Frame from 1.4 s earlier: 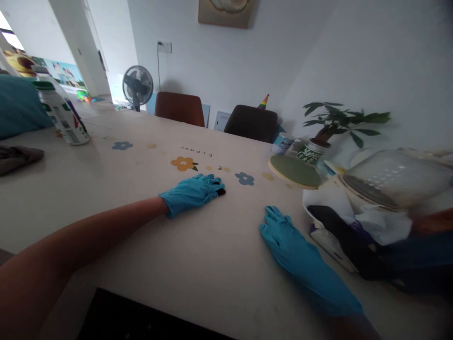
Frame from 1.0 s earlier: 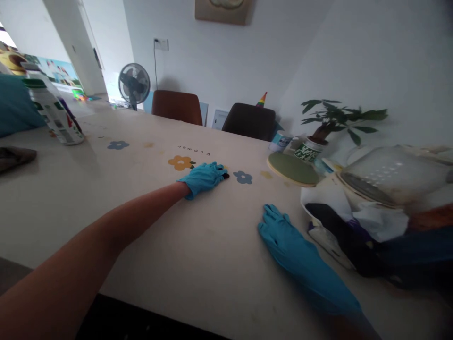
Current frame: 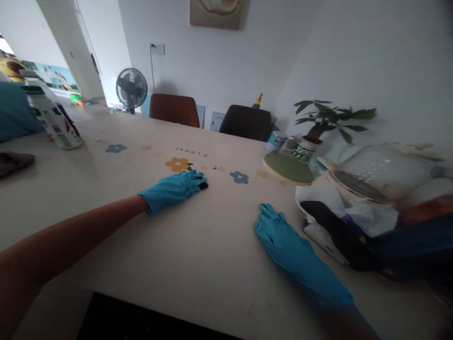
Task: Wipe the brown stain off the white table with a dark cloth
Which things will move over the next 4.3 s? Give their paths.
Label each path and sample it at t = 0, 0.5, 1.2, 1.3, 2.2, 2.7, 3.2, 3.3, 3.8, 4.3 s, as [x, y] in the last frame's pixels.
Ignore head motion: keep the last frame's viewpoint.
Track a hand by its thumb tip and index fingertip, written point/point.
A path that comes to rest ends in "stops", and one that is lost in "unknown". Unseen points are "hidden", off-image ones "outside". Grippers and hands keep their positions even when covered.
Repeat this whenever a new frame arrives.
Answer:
dark brown cloth: [203, 185] [194, 187] [192, 154] [192, 155] [167, 195] [133, 156] [136, 160] [136, 161] [234, 205] [248, 223]
left hand: [201, 189]/[205, 181] [192, 189]/[198, 183] [187, 165]/[193, 154] [187, 165]/[192, 153] [158, 200]/[170, 189] [131, 155]/[131, 152] unknown

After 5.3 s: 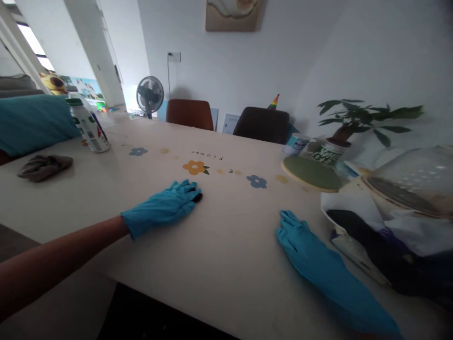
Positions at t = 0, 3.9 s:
dark brown cloth: [197, 197] [186, 151]
left hand: [193, 203]/[198, 190] [194, 160]/[188, 154]

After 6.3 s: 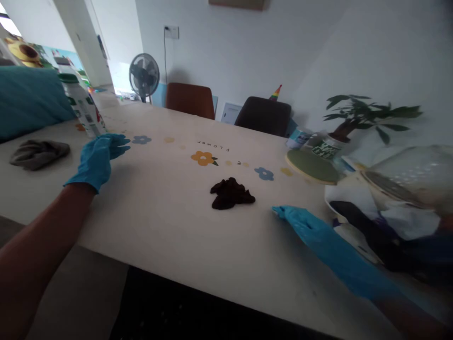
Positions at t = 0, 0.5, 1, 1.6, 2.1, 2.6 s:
dark brown cloth: [231, 193] [231, 193] [213, 201] [126, 210] [127, 161] hidden
left hand: [111, 141]/[121, 139] [99, 136]/[113, 135] [83, 134]/[96, 132] [68, 132]/[79, 129] [80, 136]/[88, 136] [91, 136]/[98, 139]

